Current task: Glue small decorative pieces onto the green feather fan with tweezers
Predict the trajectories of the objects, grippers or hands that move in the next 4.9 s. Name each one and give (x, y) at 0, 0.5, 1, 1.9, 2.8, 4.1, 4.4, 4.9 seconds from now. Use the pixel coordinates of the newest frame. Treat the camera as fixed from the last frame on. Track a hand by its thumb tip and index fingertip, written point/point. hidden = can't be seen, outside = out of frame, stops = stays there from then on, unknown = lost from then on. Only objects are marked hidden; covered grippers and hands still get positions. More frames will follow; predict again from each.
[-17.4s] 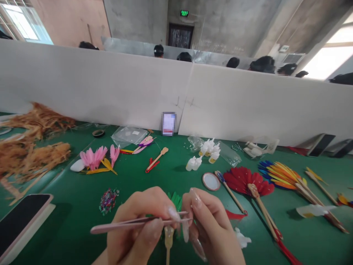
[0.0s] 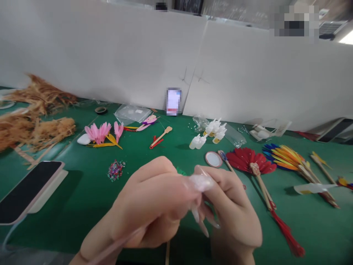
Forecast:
pink tweezers: hidden (47, 197) (110, 207) outside outside (191, 250) (192, 244) (169, 232)
white glue bottle with yellow label: hidden hidden (236, 209) (236, 209) (236, 209) (236, 209) (233, 207) (325, 235)
right hand: (193, 173)/(195, 210) (222, 227)/(210, 248) outside outside outside (267, 239)/(291, 221) (234, 216)/(233, 205) unknown

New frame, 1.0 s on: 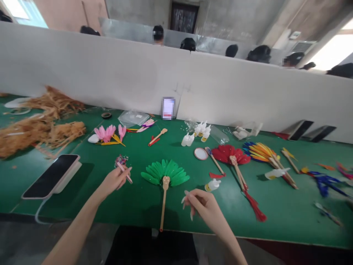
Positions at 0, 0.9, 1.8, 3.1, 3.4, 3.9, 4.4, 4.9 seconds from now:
pink tweezers: (125, 172) (175, 185) (168, 201) (170, 170) (171, 172) (160, 160) (143, 160) (150, 158)
white glue bottle with yellow label: (212, 185) (212, 185) (212, 185) (212, 185) (211, 183) (225, 160) (218, 149) (209, 124)
left hand: (132, 167)/(128, 174) (186, 187)/(187, 189) (177, 202)/(185, 200) (172, 163)/(167, 174) (173, 166)/(169, 173) (159, 156)/(160, 161) (144, 154)/(141, 160) (149, 155)/(147, 161)
right hand: (186, 191)/(185, 203) (193, 187)/(186, 203) (185, 193)/(182, 213) (222, 188)/(239, 179) (206, 182)/(208, 176) (215, 167)/(223, 150) (188, 156)/(192, 142) (191, 137)/(193, 110)

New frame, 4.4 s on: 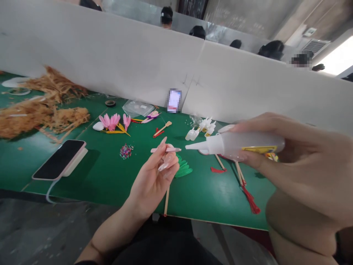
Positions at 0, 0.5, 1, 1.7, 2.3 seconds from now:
pink tweezers: (166, 150) (169, 149) (179, 146) (184, 150) (191, 141)
white glue bottle with yellow label: (240, 145) (234, 118) (242, 111) (246, 118) (276, 109)
left hand: (165, 144)/(166, 150) (167, 146)/(169, 151) (177, 141)/(177, 147) (181, 145)/(181, 150) (192, 136)/(191, 142)
right hand: (230, 148)/(233, 136) (229, 131)/(235, 103) (249, 111)/(275, 69) (316, 57)/(263, 104) unknown

